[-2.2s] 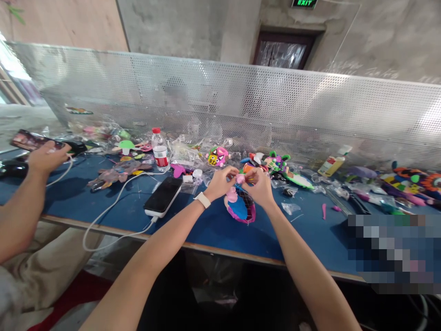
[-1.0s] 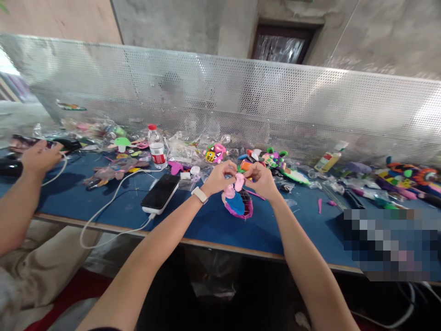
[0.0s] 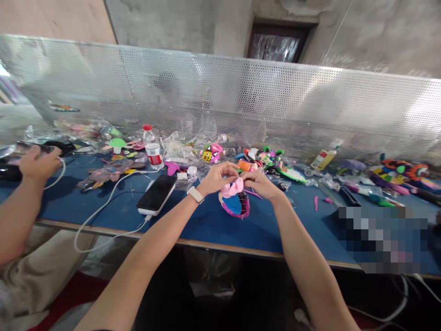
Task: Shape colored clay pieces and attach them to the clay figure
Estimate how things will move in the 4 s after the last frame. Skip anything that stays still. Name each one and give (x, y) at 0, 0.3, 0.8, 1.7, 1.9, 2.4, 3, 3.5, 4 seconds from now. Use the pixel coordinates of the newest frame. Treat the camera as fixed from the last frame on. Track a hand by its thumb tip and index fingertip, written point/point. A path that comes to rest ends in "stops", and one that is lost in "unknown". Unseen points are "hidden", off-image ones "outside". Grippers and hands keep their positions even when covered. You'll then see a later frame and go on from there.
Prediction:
light pink clay piece: (237, 186) (236, 185) (229, 168) (229, 171) (227, 168) (229, 169) (227, 172) (228, 172) (224, 170)
left hand: (239, 179)/(239, 169) (239, 175)/(237, 168) (232, 169)/(232, 162) (233, 169)/(234, 168) (232, 166)/(231, 166) (234, 170)/(233, 168) (233, 170)/(234, 171) (232, 167)/(232, 171) (223, 159)/(225, 166)
right hand: (242, 185)/(240, 186) (239, 182)/(239, 182) (235, 172)/(235, 174) (234, 172)/(237, 170) (231, 175)/(236, 172) (238, 172)/(236, 171) (240, 170)/(240, 172) (239, 167)/(241, 170) (241, 167)/(241, 169)

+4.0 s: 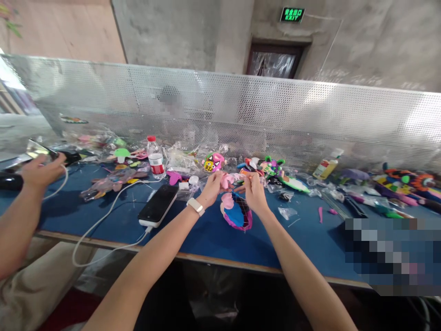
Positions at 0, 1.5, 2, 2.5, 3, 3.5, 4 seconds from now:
light pink clay piece: (226, 180) (219, 162) (226, 176) (220, 177) (229, 188) (224, 176) (212, 175)
clear plastic wrapper: (236, 178) (246, 177) (233, 176) (235, 182) (234, 181) stops
left hand: (225, 169)/(228, 176) (224, 175)/(229, 160) (221, 170)/(231, 163) (221, 168)/(230, 165) (230, 176)/(242, 174) (213, 165)/(226, 160) (207, 163)/(219, 162)
right hand: (243, 177)/(244, 179) (250, 172)/(248, 177) (234, 184)/(233, 184) (238, 183)/(234, 188) (231, 186)/(231, 193) (230, 188)/(223, 182) (232, 186)/(229, 175)

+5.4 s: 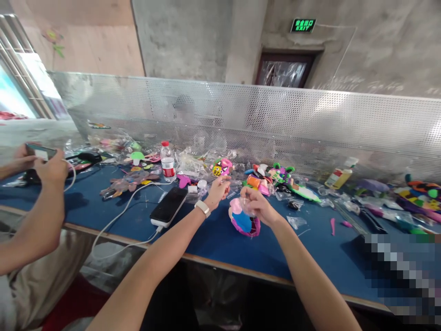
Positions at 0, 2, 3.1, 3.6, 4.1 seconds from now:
multicolored clay figure: (244, 220) (246, 217) (244, 201) (241, 195) hidden
light pink clay piece: (226, 185) hidden hidden (267, 183) (257, 182)
left hand: (231, 183)/(231, 180) (243, 198)/(230, 205) (243, 184)/(241, 185) (237, 180)/(234, 180) unknown

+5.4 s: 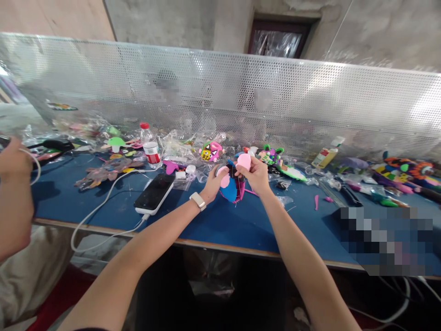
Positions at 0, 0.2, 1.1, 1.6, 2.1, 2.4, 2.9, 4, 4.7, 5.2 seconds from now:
light pink clay piece: (244, 162) (243, 159) (251, 158) (245, 168) (237, 171) (235, 172) (235, 174) (234, 176) (226, 165) (227, 164)
left hand: (229, 167)/(227, 167) (227, 166)/(226, 165) (226, 166)/(225, 166) (228, 167)/(226, 166) (228, 167)/(227, 166) (228, 167)/(227, 166) (233, 170)/(231, 164) (232, 169)/(233, 165) (222, 160)/(221, 155) (227, 164)/(224, 153)
right hand: (238, 165)/(238, 159) (240, 162)/(238, 153) (250, 155)/(245, 159) (243, 159)/(239, 170) (233, 165)/(236, 173) (233, 165)/(233, 167) (232, 166)/(236, 169) (232, 166)/(234, 169) (230, 168)/(230, 157) (233, 167)/(241, 160)

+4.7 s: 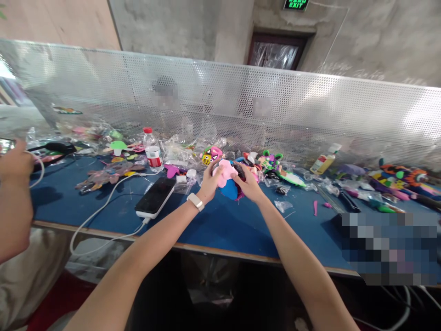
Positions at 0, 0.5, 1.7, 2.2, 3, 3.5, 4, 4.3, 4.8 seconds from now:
light pink clay piece: (227, 170) (227, 169) (229, 170) (228, 173) (226, 180) (222, 175) (222, 176) stops
left hand: (223, 165)/(222, 160) (228, 169)/(225, 158) (230, 174)/(225, 159) (230, 171)/(227, 162) (230, 171)/(231, 168) (220, 162)/(220, 160) (226, 169)/(225, 162) (228, 170)/(224, 164) (230, 174)/(227, 164)
right hand: (231, 173)/(230, 162) (234, 172)/(241, 165) (236, 171)/(235, 167) (234, 171)/(235, 170) (232, 172)/(235, 167) (230, 174)/(230, 164) (230, 174)/(230, 165) (231, 174)/(229, 166) (231, 173)/(231, 169)

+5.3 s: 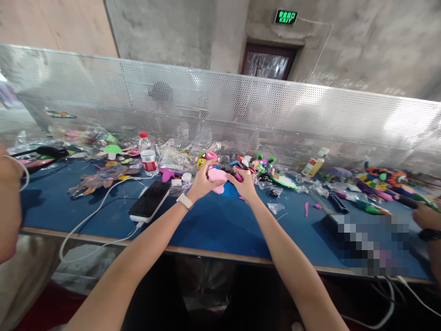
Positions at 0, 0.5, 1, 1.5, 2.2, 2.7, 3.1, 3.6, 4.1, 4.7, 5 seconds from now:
multicolored clay figure: (226, 181) (223, 177) (227, 170) (229, 169) (225, 174) (225, 175) (221, 176) (221, 173) (225, 167) (223, 171) (222, 173)
light pink clay piece: (218, 177) (216, 166) (223, 161) (224, 163) (219, 169) (219, 171) hidden hidden hidden hidden hidden
left hand: (225, 181)/(218, 161) (221, 175)/(224, 172) (230, 186)/(235, 169) (221, 176)/(215, 156) (220, 174)/(215, 164) (218, 172)/(218, 164) (215, 169)/(218, 166) (213, 169)/(212, 158) (222, 176)/(221, 172) (224, 181)/(224, 171) (226, 180)/(224, 171)
right hand: (226, 174)/(226, 173) (231, 170)/(228, 165) (236, 169)/(237, 162) unknown

